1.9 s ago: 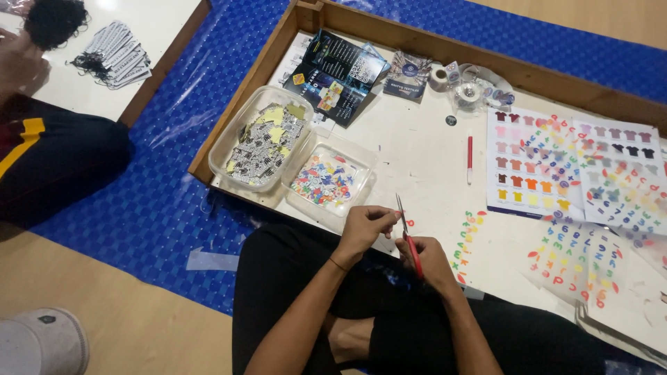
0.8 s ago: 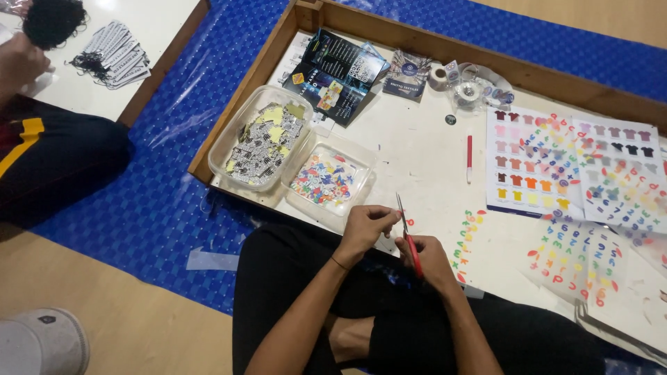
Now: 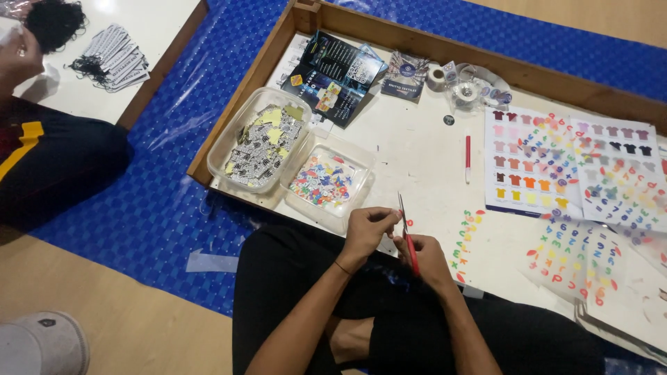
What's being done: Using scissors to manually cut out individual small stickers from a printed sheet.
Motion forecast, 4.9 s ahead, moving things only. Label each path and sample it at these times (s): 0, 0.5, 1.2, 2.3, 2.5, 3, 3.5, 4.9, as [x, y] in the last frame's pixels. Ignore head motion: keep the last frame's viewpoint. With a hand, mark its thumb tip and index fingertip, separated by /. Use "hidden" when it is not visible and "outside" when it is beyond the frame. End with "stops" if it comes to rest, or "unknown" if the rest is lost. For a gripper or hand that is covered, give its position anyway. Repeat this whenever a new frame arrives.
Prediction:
left hand: [400, 217]/[401, 216] [396, 219]/[395, 217] [397, 218]/[397, 217] [399, 216]/[391, 199] [398, 215]/[390, 198] [400, 215]/[394, 206] stops

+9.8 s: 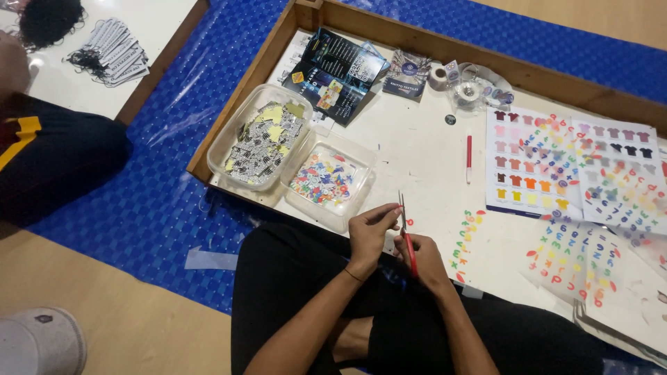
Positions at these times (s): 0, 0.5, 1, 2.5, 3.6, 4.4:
left hand: [402, 211]/[396, 203] [403, 214]/[398, 205] [394, 216]/[370, 201] [392, 223]/[371, 206] [399, 219]/[400, 221] [397, 217]/[397, 217]
right hand: [392, 234]/[395, 257] [392, 235]/[398, 260] [390, 238]/[401, 263] [389, 246]/[402, 270] [394, 237]/[396, 261] [391, 240]/[396, 261]

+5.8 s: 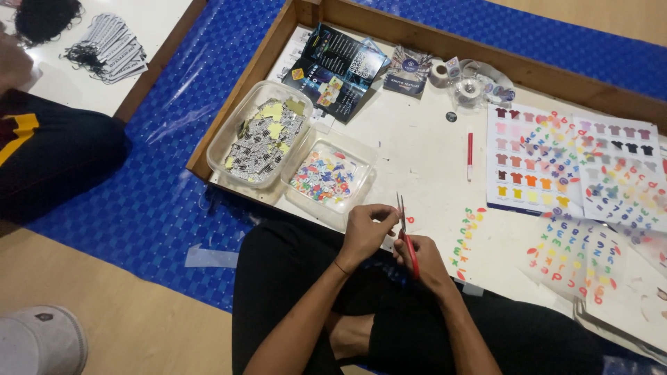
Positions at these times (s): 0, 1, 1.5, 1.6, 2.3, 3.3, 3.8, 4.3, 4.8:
red-handled scissors: [406, 237] [406, 237] [406, 236] [420, 231] [438, 225] [408, 232] [408, 232] [408, 231] [433, 224]
small red sticker piece: [400, 215] [398, 215] [398, 215] [400, 217] [408, 220] [402, 215] [403, 213] [402, 211] [345, 175]
left hand: [399, 215]/[399, 215] [395, 219]/[398, 220] [396, 218]/[397, 220] [397, 220]/[397, 222] [406, 222]/[407, 222] [398, 210]/[401, 212] [403, 212]/[404, 210] [402, 211]/[403, 209] [353, 178]/[354, 176]
right hand: [392, 236]/[395, 259] [393, 241]/[401, 261] [392, 239]/[403, 262] [398, 232]/[405, 248] [412, 226]/[414, 230] [394, 228]/[392, 248] [394, 229]/[393, 253] [395, 229]/[394, 255] [418, 220]/[414, 234]

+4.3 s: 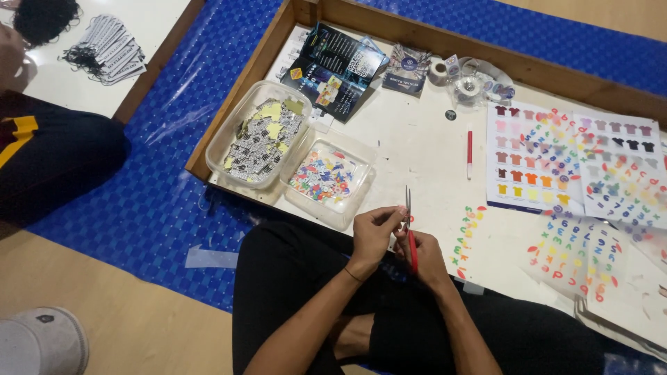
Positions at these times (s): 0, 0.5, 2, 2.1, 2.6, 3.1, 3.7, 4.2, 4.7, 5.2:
red-handled scissors: [411, 231] [436, 224] [436, 213] [435, 216] [449, 214] [436, 213] [439, 215] [442, 215] [414, 218] [420, 220]
small red sticker piece: [404, 211] [347, 176] [340, 153] stops
left hand: [404, 211]/[405, 209] [354, 178]/[356, 177] [401, 216]/[406, 206] [400, 216]/[406, 203] [395, 207]/[395, 195] [412, 225]/[406, 219] [410, 224]/[408, 223] [407, 206]/[405, 209] [407, 212]/[406, 215] [406, 211]/[409, 206]
right hand: [397, 230]/[397, 255] [421, 220]/[417, 234] [420, 211]/[423, 223] [418, 215]/[421, 221] [431, 213]/[431, 220] [423, 217]/[428, 225] [427, 215]/[430, 231] [426, 218]/[429, 216] [411, 230]/[413, 221] [403, 225]/[409, 225]

